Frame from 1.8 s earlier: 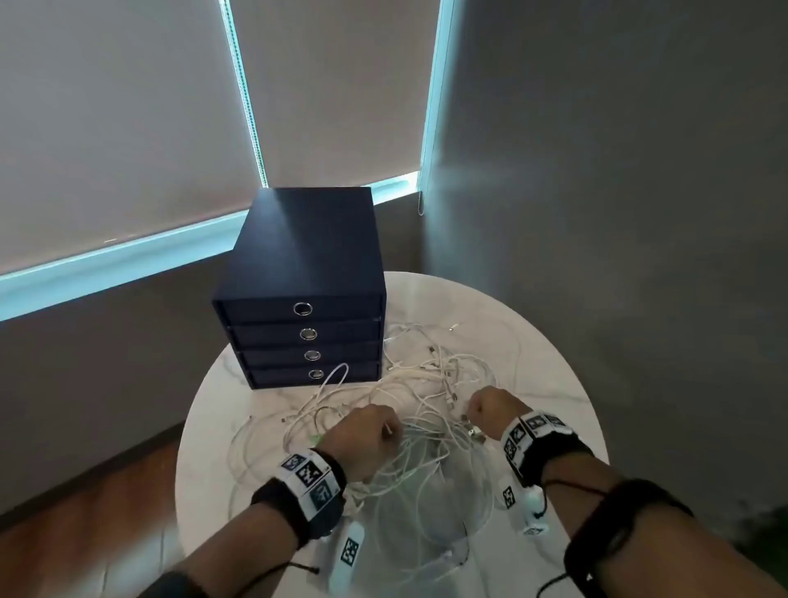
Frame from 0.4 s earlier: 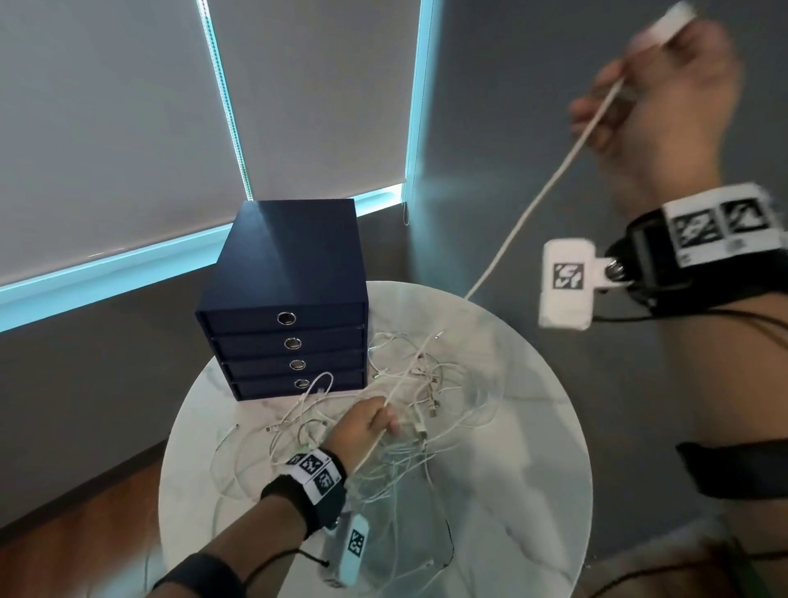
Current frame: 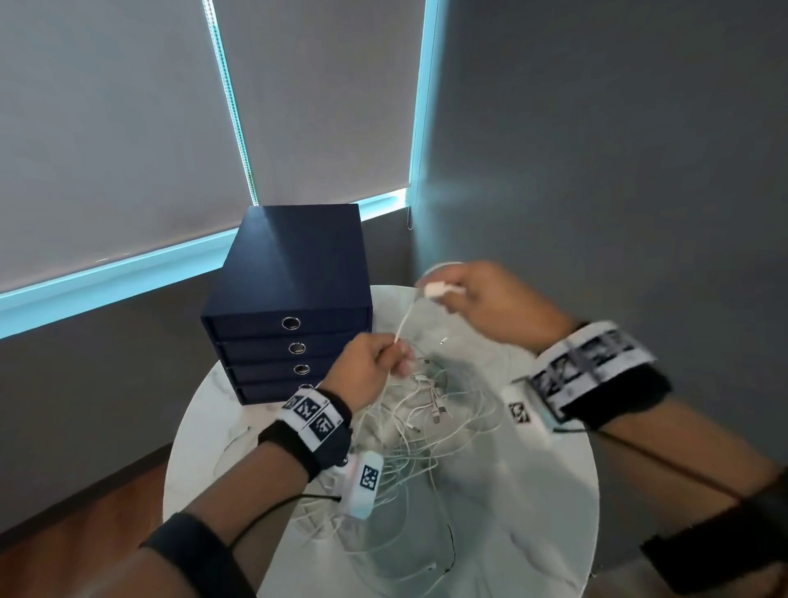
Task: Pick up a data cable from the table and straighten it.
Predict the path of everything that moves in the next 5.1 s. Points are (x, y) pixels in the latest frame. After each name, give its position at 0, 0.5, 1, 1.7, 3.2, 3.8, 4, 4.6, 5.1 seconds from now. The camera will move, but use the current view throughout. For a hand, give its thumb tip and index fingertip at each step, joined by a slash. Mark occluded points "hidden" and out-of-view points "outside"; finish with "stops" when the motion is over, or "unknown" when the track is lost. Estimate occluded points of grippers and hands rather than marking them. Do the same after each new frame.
white data cable: (408, 314) (465, 257) (575, 385) (366, 361) (358, 388) (376, 362) (405, 334) (393, 376) (396, 326)
white data cable: hidden hidden hidden hidden (433, 394) (419, 372) (429, 331) (472, 256) (415, 318)
left hand: (403, 343)/(410, 362) (386, 391)/(389, 415) (391, 396)/(390, 386) (345, 322)/(369, 339) (361, 377)/(369, 392) (381, 347)/(393, 359) (412, 330)/(426, 334) (391, 365)/(402, 380) (398, 323)/(410, 338)
right hand: (431, 291)/(414, 288) (550, 151)/(533, 137) (575, 255)/(583, 267) (386, 385)/(387, 409) (441, 386)/(440, 389) (444, 372)/(443, 375) (432, 332)/(435, 332) (548, 153)/(553, 159) (409, 322)/(404, 322)

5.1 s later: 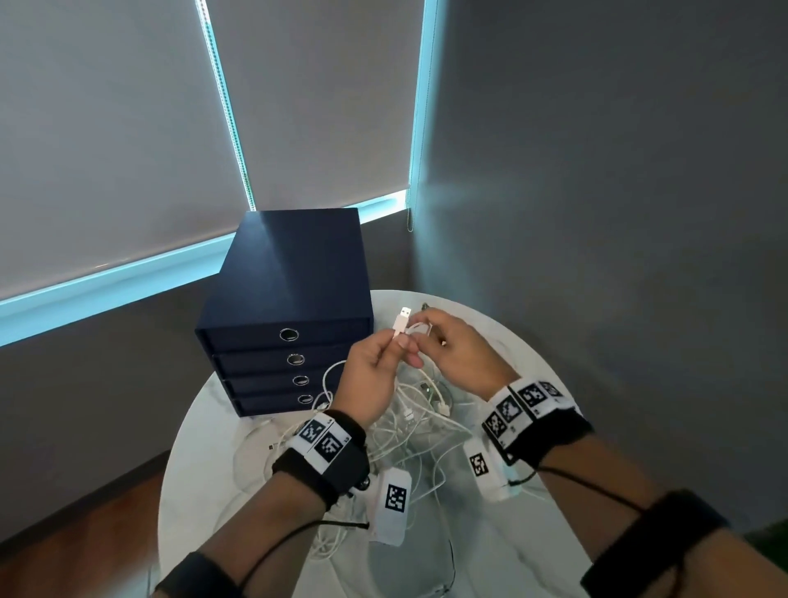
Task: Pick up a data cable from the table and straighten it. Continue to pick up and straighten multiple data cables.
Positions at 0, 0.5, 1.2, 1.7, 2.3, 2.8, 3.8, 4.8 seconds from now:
white data cable: (399, 339) (395, 388) (378, 404) (396, 382) (386, 382) (405, 372) (439, 460) (407, 438)
white data cable: (419, 330) (460, 273) (501, 313) hidden hidden hidden hidden hidden
left hand: (400, 336)/(414, 352) (398, 373)/(407, 392) (371, 372)/(390, 381) (394, 365)/(417, 377) (354, 349)/(371, 352) (318, 333)/(333, 334) (370, 373)/(382, 392) (384, 371)/(397, 382)
right hand: (412, 335)/(407, 335) (499, 198)/(502, 229) (532, 250)/(515, 232) (401, 353)/(405, 362) (412, 408)/(402, 359) (460, 357)/(485, 377) (599, 445)/(614, 457) (429, 351)/(425, 335)

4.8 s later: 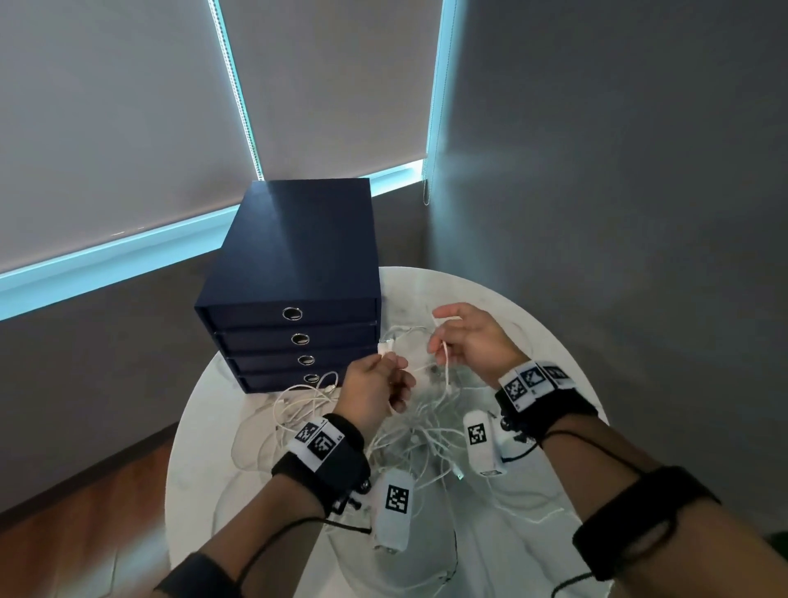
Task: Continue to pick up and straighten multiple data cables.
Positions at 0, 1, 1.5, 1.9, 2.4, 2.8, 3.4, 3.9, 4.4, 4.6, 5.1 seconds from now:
white data cable: (412, 425) (383, 407) (410, 410) (411, 438) (402, 449) (407, 446) (399, 459) (414, 436) (410, 458) (411, 446) (412, 440)
white data cable: (446, 370) (443, 391) (477, 375) (471, 334) (489, 281) (467, 375) (522, 252) (441, 348) (513, 249) (516, 251) (444, 342)
left hand: (391, 355)/(404, 367) (335, 324)/(350, 330) (422, 329)/(422, 346) (405, 361)/(413, 370) (398, 375)/(407, 382) (406, 367)/(412, 379) (386, 382)/(398, 388) (415, 353)/(417, 371) (406, 368)/(416, 380) (406, 356)/(417, 365) (406, 348)/(417, 362)
right hand: (439, 335)/(436, 318) (510, 402)/(519, 412) (437, 328)/(428, 330) (522, 323)/(499, 317) (554, 232)/(545, 237) (480, 327)/(477, 302) (623, 176)/(608, 189) (441, 354)/(442, 372) (598, 178)/(579, 202) (598, 220)/(574, 222) (462, 343)/(462, 360)

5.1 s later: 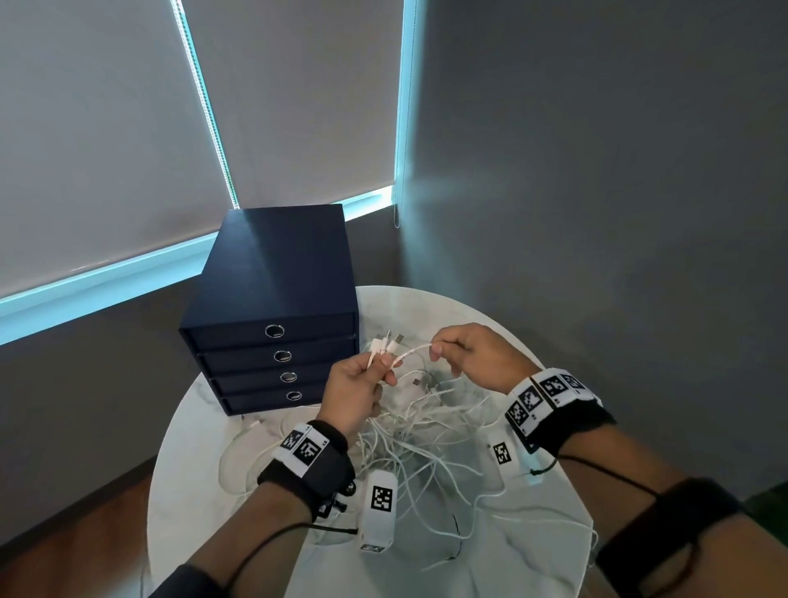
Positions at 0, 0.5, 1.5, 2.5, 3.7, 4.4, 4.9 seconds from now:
white data cable: (394, 441) (395, 438) (394, 402) (400, 463) (407, 409) (378, 403) (397, 464)
white data cable: (419, 348) (425, 376) hidden hidden hidden hidden hidden
left hand: (384, 356)/(395, 368) (362, 355)/(378, 357) (305, 350)/(313, 351) (369, 384)/(372, 389) (428, 403)/(415, 425) (366, 368)/(383, 382) (361, 395)/(359, 401)
right hand: (435, 348)/(435, 363) (452, 390)/(448, 401) (455, 407)/(478, 428) (517, 488)/(522, 476) (388, 365)/(414, 384) (387, 411)/(384, 443) (455, 420)/(449, 422)

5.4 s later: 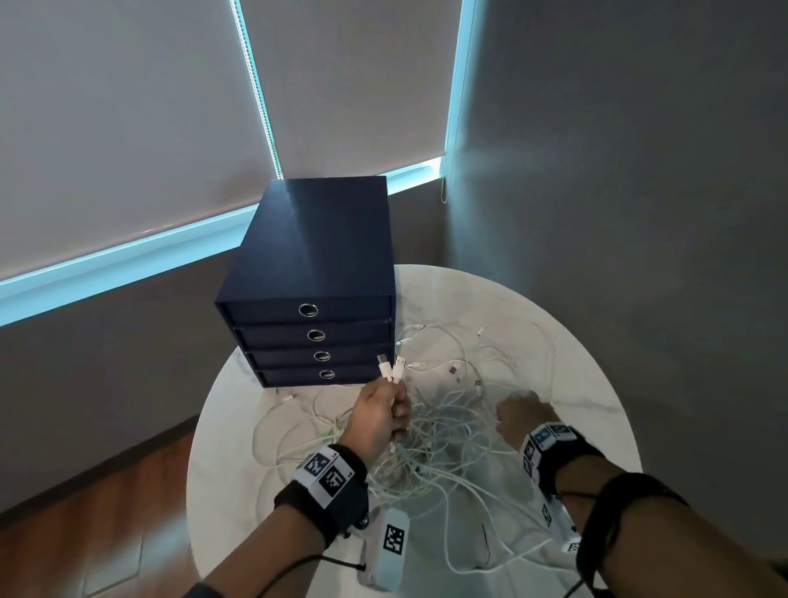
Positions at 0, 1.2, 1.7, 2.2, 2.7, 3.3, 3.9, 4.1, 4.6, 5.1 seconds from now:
white data cable: (425, 469) (418, 405) (409, 433) (434, 440) (433, 466) (435, 461) (429, 452) (438, 453) (433, 389) (484, 404)
white data cable: hidden hidden (472, 391) (466, 376) (471, 366) (501, 306) (467, 386) hidden hidden hidden
left hand: (394, 396)/(396, 401) (411, 363)/(420, 368) (344, 332)/(349, 337) (434, 347)/(447, 356) (431, 383)/(442, 395) (431, 365)/(443, 376) (392, 339)/(407, 362) (407, 346)/(407, 359) (368, 312)/(374, 328) (350, 332)/(350, 341)
right hand: (503, 419)/(503, 415) (420, 401)/(433, 430) (550, 388)/(540, 399) (454, 341)/(439, 342) (503, 353)/(493, 331) (571, 266)/(552, 282) (574, 368)/(561, 378) (563, 357)/(577, 350) (462, 406)/(490, 434) (620, 411)/(643, 442)

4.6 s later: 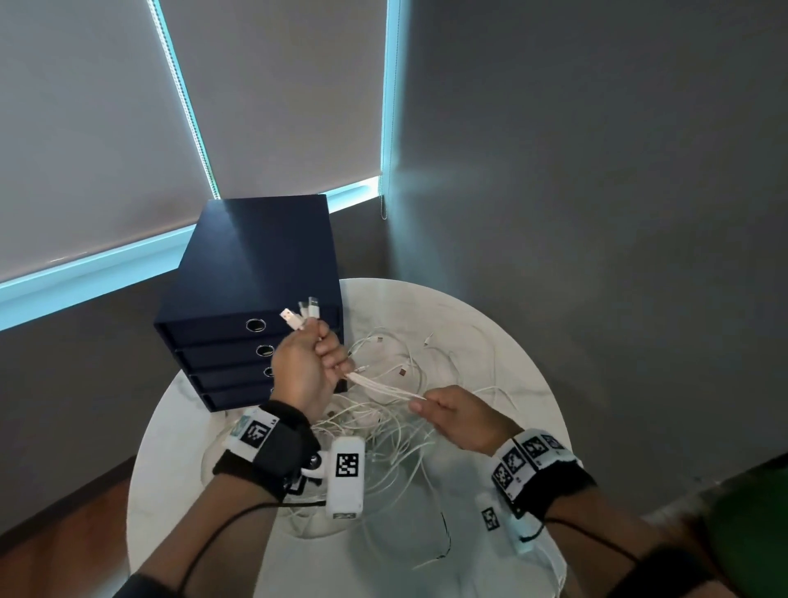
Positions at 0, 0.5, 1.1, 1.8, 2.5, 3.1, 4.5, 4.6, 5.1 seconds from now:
white data cable: (382, 387) (430, 397) (407, 481) (362, 467) (373, 482) (377, 473) (371, 449) (370, 442) (350, 404)
white data cable: hidden hidden hidden (352, 374) (464, 310) (381, 316) (365, 373) hidden hidden
left hand: (316, 321)/(323, 334) (300, 341)/(299, 349) (318, 394)/(319, 404) (335, 371)/(348, 375) (337, 389)/(350, 396) (359, 373)/(371, 383) (353, 368)/(365, 384) (358, 368)/(366, 387) (314, 354)/(330, 363)
right hand: (410, 400)/(437, 423) (545, 391)/(565, 414) (524, 462)/(526, 464) (350, 382)/(353, 403) (502, 276)/(516, 272) (396, 271)/(399, 300) (371, 361)/(365, 373) (366, 368)/(367, 386) (366, 397)/(366, 411)

